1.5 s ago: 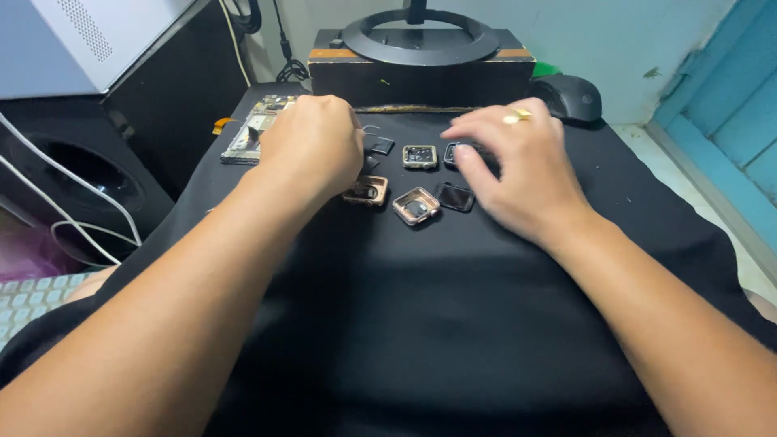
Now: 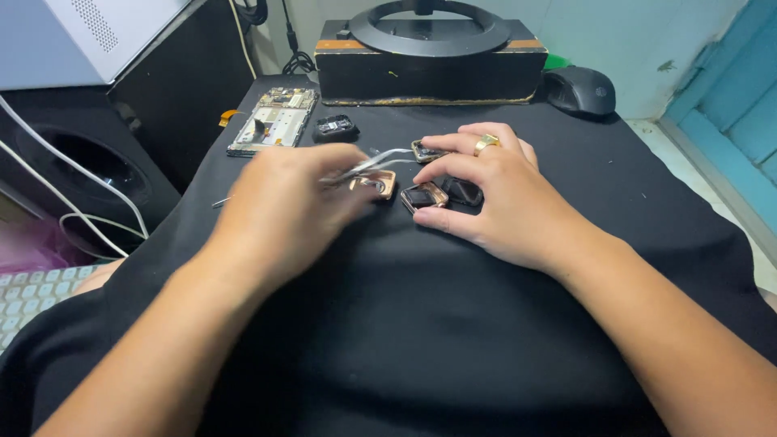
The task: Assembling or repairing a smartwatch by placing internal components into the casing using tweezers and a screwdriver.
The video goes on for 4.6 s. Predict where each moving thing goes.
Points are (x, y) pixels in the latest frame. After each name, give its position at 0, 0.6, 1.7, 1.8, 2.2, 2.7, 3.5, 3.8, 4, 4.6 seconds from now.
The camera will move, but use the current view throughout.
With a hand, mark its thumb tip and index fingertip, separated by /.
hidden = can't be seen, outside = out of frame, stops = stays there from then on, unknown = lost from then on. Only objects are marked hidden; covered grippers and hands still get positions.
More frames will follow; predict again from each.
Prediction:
curved metal tweezers: (358, 168) (411, 162) (338, 111) (301, 123) (326, 159) (353, 152) (364, 146) (346, 129) (341, 171) (315, 182)
pale rose-gold watch casing: (424, 198) (434, 197) (444, 173) (443, 173) (443, 173) hidden hidden hidden hidden hidden
black watch casing with exposed internals: (336, 127) (336, 127) (336, 127) (336, 127) (336, 127) (421, 196) (430, 193) stops
watch display with yellow-edged back: hidden hidden (328, 182) (328, 182) (335, 177) stops
left hand: (377, 193)/(373, 193) (415, 182)/(396, 199) (357, 167)/(354, 146) (311, 156)/(320, 152) (341, 179)/(348, 178) (367, 184)/(353, 193) (369, 175)/(369, 179) (358, 132)/(342, 158) (334, 174)/(327, 195) (333, 189)/(330, 181)
right hand: (418, 220)/(418, 194) (422, 218)/(421, 190) (442, 187)/(428, 158) (448, 174)/(430, 157) (464, 159)/(442, 155) (431, 223)/(420, 188) (398, 226)/(407, 179) (393, 208)/(400, 194) stops

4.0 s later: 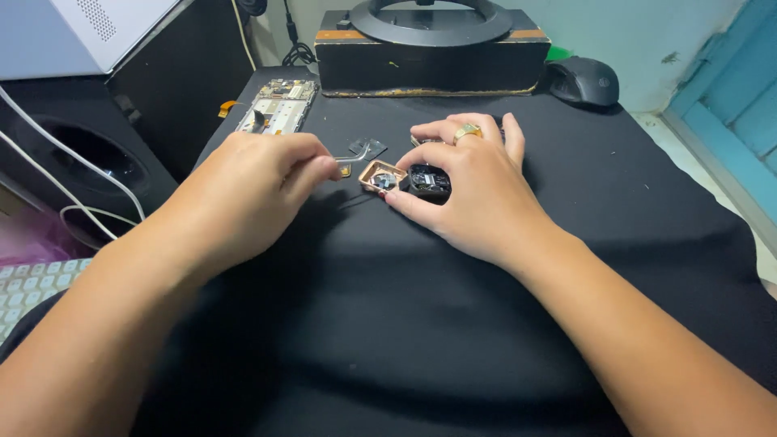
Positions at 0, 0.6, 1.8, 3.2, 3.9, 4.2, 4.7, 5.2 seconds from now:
curved metal tweezers: (340, 160) (315, 172) (332, 183) (326, 96) (333, 141) (335, 120) (329, 159) (343, 174)
thin black square plate: (368, 148) (368, 148) (368, 148) (368, 148) (370, 148) (371, 127) (367, 154) (379, 169)
small black and silver component: hidden (384, 183) (385, 182) (350, 102) stops
left hand: (334, 163)/(326, 185) (333, 179)/(330, 171) (347, 189)/(351, 190) (322, 93)/(317, 105) (326, 133)/(321, 144) (325, 121)/(326, 136) (320, 164)/(320, 182) (335, 174)/(337, 207)
right hand: (388, 201)/(399, 185) (390, 202)/(395, 184) (391, 208)/(400, 177) (393, 206)/(400, 180) (392, 207)/(399, 179) (391, 205)/(400, 181) (393, 200)/(393, 186) (392, 202)/(405, 168)

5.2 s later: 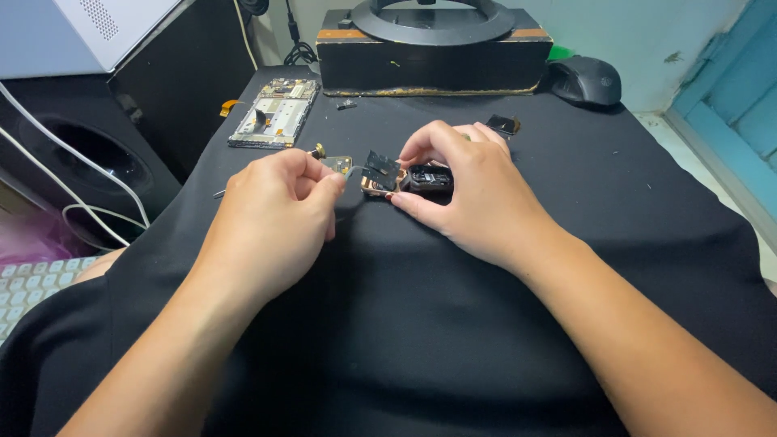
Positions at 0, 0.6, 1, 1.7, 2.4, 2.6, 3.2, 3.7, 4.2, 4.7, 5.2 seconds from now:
curved metal tweezers: (345, 175) (349, 184) (348, 183) (349, 180) (349, 178) (349, 179) (338, 143) (352, 156) (339, 131) (317, 148) (352, 117)
watch display with yellow-edged back: (336, 165) (336, 165) (336, 165) (336, 165) hidden hidden hidden hidden hidden (338, 165) (394, 162)
thin black square plate: (381, 170) (382, 177) (385, 178) (383, 181) (380, 182) (379, 183) (377, 184) stops
left hand: (337, 174)/(339, 208) (341, 184)/(333, 216) (341, 184)/(343, 211) (352, 173)/(338, 202) (370, 192)/(367, 202) (370, 191)/(369, 198) (367, 176)/(359, 178) (388, 180)/(366, 188) (366, 139)/(364, 163) (340, 176)/(327, 167) (396, 151)/(382, 171)
right hand: (394, 202)/(407, 169) (393, 203)/(387, 175) (393, 200)/(383, 173) (394, 201)/(388, 186) (393, 203)/(397, 197) (393, 203)/(397, 192) (391, 207)/(399, 175) (389, 206)/(404, 175) (395, 197)/(409, 156) (389, 208)/(390, 163) (412, 167)/(410, 175)

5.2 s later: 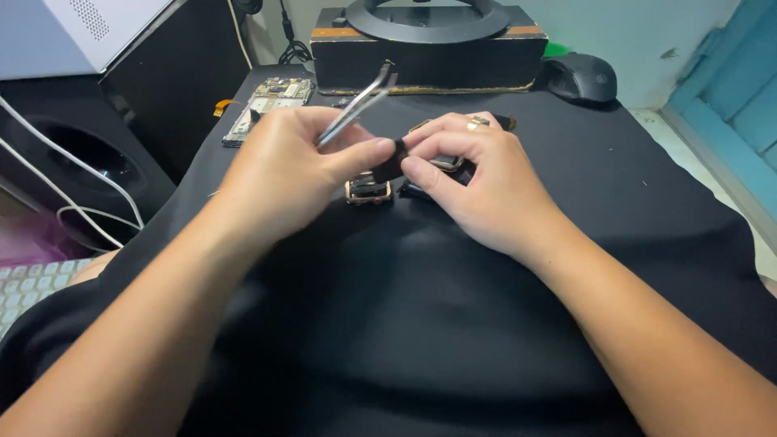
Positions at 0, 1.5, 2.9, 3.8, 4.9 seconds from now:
curved metal tweezers: (346, 115) hidden (289, 179) stops
black watch casing with exposed internals: (415, 191) (426, 188) (359, 119) (370, 121) (370, 121)
watch display with yellow-edged back: (388, 160) (358, 134) (308, 140) (326, 152) (394, 126)
gold watch casing with dark internals: (423, 132) (423, 132) hidden (419, 118) (428, 150)
left hand: (390, 149)/(376, 170) (350, 145)/(344, 110) (294, 146)/(292, 129) (321, 157)/(320, 139) (393, 140)/(394, 126)
right hand: (407, 165)/(404, 174) (411, 201)/(417, 177) (365, 119)/(377, 108) (422, 139)/(423, 106) (428, 168)/(411, 124)

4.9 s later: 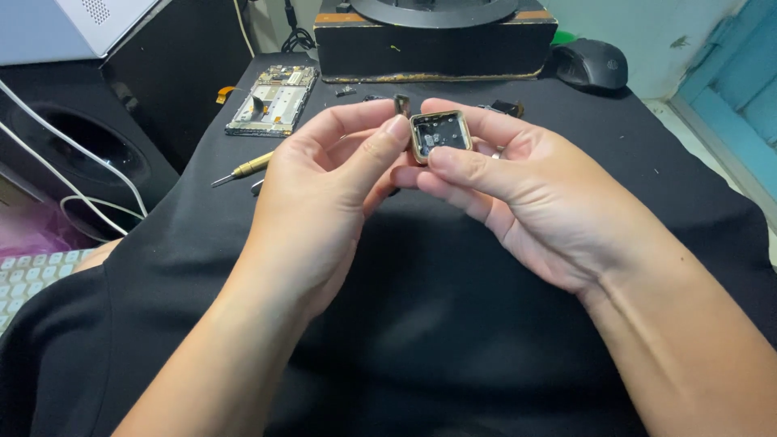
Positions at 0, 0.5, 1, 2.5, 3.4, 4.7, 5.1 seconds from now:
pale rose-gold watch casing: hidden hidden (462, 137) (433, 173) (433, 202) (475, 133) (483, 126)
watch display with yellow-edged back: (402, 113) (380, 124) (351, 132) (369, 133) (433, 197) (474, 127) (481, 120)
gold watch casing with dark internals: (439, 136) (451, 132) (434, 108) (439, 116) stops
left hand: (401, 127)/(402, 113) (373, 125)/(374, 118) (345, 136)/(347, 125) (347, 136)/(362, 139) (431, 221)/(410, 199) (478, 154)/(441, 90) (487, 146)/(434, 89)
right hand: (437, 156)/(419, 112) (447, 143)/(442, 148) (435, 109)/(435, 105) (435, 195)/(438, 165) (441, 228)/(435, 193) (526, 122)/(461, 100) (533, 111)/(482, 132)

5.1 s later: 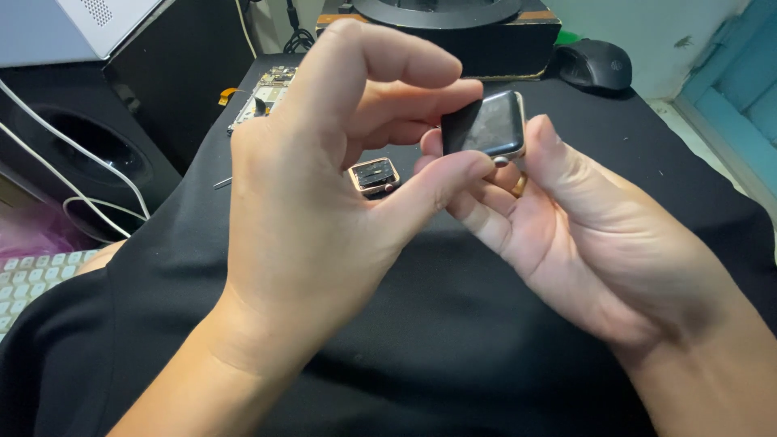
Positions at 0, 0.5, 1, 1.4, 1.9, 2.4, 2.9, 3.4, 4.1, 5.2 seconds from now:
pale rose-gold watch casing: (484, 130) (490, 136) (491, 153) (470, 168) (472, 162) (473, 145) (460, 164) (466, 158) (486, 137) (445, 203)
watch display with yellow-edged back: (482, 125) (489, 131) (493, 147) (470, 162) (472, 156) (473, 144) (460, 159) (466, 150) (486, 124) (444, 191)
left hand: (488, 151)/(435, 94) (494, 162)/(443, 92) (495, 172)/(444, 73) (454, 141)/(456, 121) (459, 127)/(449, 107) (449, 142)/(448, 93) (427, 155)/(429, 128) (436, 139)/(448, 128) (461, 145)/(463, 133) (456, 209)/(437, 223)
right hand: (535, 116)/(484, 137) (540, 128)/(498, 145) (499, 149)/(495, 152) (483, 155)/(454, 147) (494, 149)/(460, 141) (484, 158)/(493, 84) (448, 210)/(468, 117) (457, 196)/(472, 138) (515, 131)/(487, 128) (477, 173)/(452, 155)

